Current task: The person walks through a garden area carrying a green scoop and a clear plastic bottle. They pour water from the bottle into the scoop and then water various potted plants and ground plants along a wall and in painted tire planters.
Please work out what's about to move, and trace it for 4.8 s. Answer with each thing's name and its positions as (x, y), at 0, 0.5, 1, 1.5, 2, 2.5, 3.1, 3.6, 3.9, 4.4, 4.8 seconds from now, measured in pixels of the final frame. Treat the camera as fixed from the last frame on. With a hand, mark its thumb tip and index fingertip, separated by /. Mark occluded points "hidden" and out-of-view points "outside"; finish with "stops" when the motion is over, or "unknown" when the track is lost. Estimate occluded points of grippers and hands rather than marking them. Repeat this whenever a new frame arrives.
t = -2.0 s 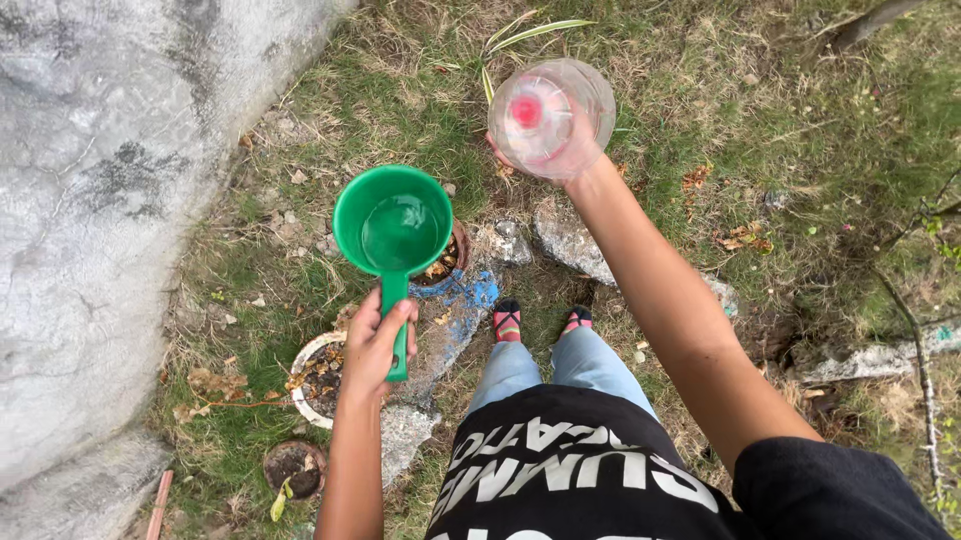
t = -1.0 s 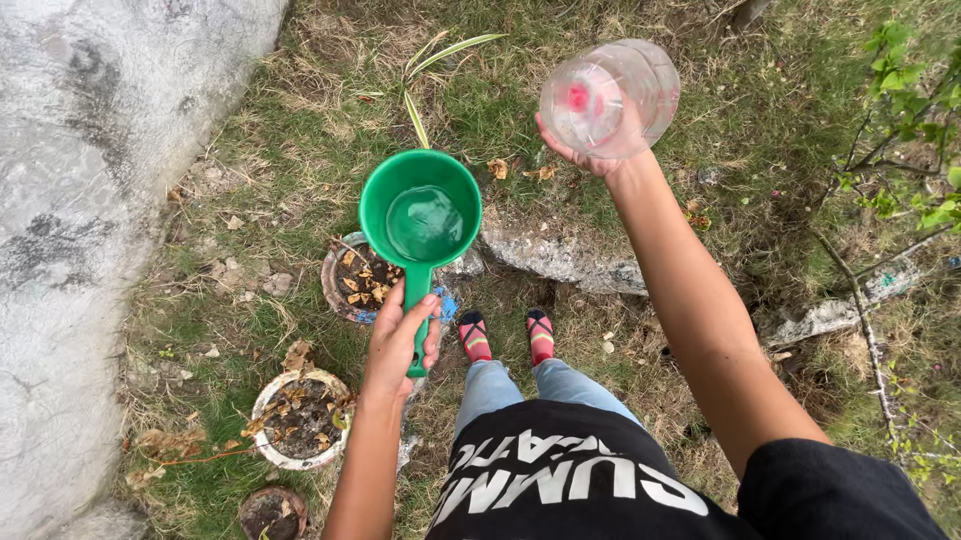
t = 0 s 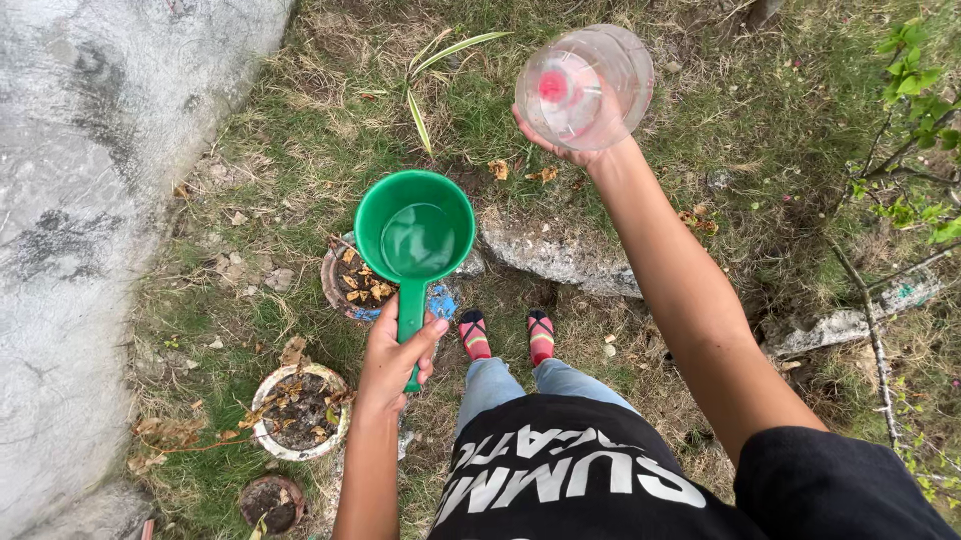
green plastic scoop: (414, 234) (392, 231) (405, 222) (455, 221) (493, 231) (511, 243) (531, 217) (588, 192) (623, 205) (678, 219) (717, 231)
clear plastic bottle with red cap: (584, 87) (532, 83) (580, 96) (644, 115) (699, 130) (705, 124) (774, 156) (901, 194) (899, 194) (899, 209) (909, 234)
left hand: (443, 323)/(429, 310) (419, 309)/(410, 295) (428, 301)/(419, 282) (467, 300)/(458, 278) (504, 312)/(496, 291) (521, 323)/(513, 310) (518, 295)/(515, 278) (569, 266)/(566, 252) (600, 277)/(595, 260) (648, 288)/(640, 278) (688, 303)/(677, 288)
right hand: (596, 66)/(538, 78) (538, 57)/(489, 70) (589, 65)/(539, 73) (659, 91)/(606, 92) (708, 110)/(658, 108) (719, 108)/(666, 105) (780, 123)/(720, 110) (912, 158)/(850, 139) (921, 162)/(864, 146) (947, 176)/(891, 161) outside/(909, 188)

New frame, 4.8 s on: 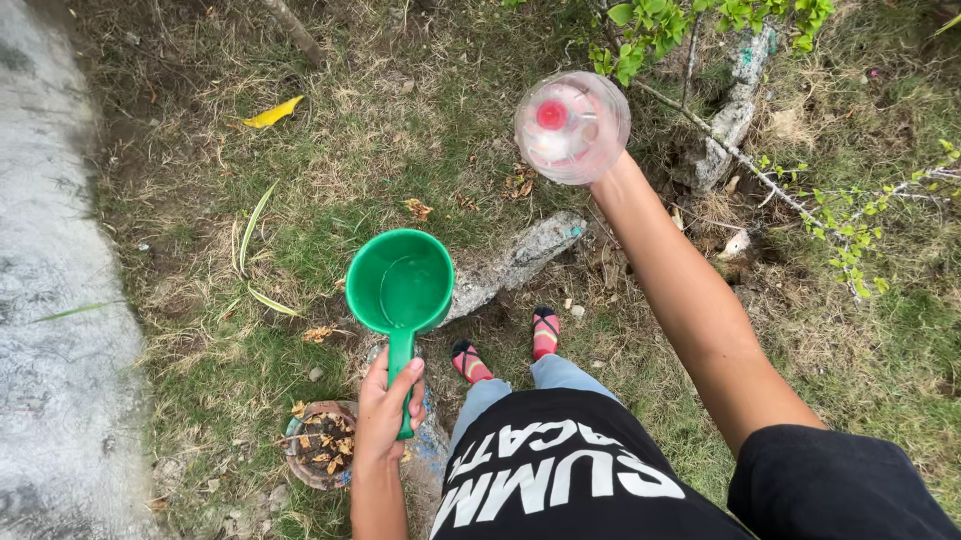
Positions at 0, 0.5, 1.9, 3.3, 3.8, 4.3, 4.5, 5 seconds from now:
green plastic scoop: (399, 289) (394, 292) outside outside outside outside outside outside
clear plastic bottle with red cap: (572, 127) (576, 187) outside outside outside outside outside outside
left hand: (419, 362)/(416, 349) (385, 382)/(387, 361) outside outside outside outside outside outside
right hand: (574, 82)/(539, 98) (600, 146)/(560, 149) outside outside outside outside outside outside

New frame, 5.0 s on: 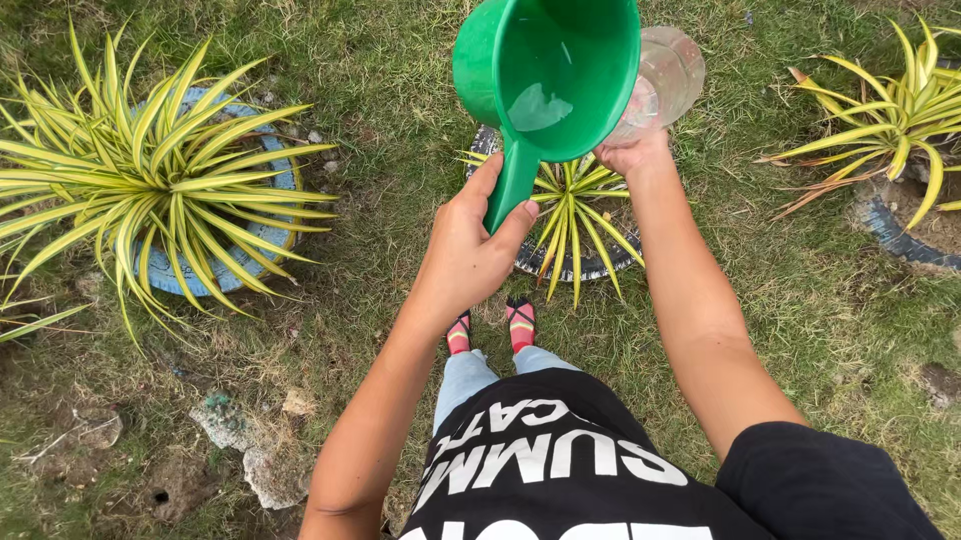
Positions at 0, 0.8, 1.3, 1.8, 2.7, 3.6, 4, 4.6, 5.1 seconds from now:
green plastic scoop: (547, 75) (521, 90) (427, 163) (404, 188) (192, 292) (69, 406) (11, 367) (46, 364) (52, 358)
clear plastic bottle with red cap: (661, 81) (662, 96) (648, 105) (624, 103) (474, 74) outside outside outside outside
left hand: (531, 205)/(510, 152) (521, 195)/(514, 173) (446, 227)/(444, 229) (424, 251)/(422, 254) (234, 336)/(237, 330) (120, 410)/(123, 408) (72, 365)/(76, 365) (94, 355)/(97, 357) (100, 347)/(104, 348)
right hand: (626, 72)/(599, 79) (656, 93)/(617, 101) (655, 107)/(602, 120) (629, 103)/(576, 119) (457, 70)/(431, 86) outside outside unknown

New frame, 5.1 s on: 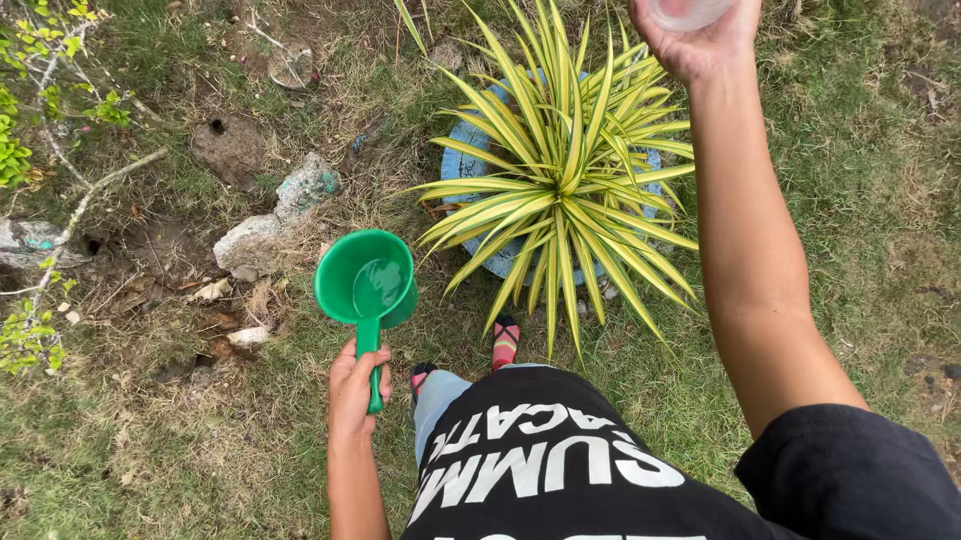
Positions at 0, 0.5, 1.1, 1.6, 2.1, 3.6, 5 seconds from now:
green plastic scoop: (366, 283) (354, 295) (399, 255) (369, 279) (369, 275) (725, 445) outside
clear plastic bottle with red cap: (688, 12) (654, 47) (678, 51) (634, 53) (652, 39) outside outside
left hand: (382, 351)/(381, 343) (370, 359)/(369, 351) (407, 323)/(409, 314) (388, 338)/(388, 336) (384, 334)/(383, 333) (648, 440)/(642, 427) outside
right hand: outside (688, 10)/(614, 21) (669, 65)/(614, 74) (632, 45)/(576, 57) outside/(594, 6) outside outside

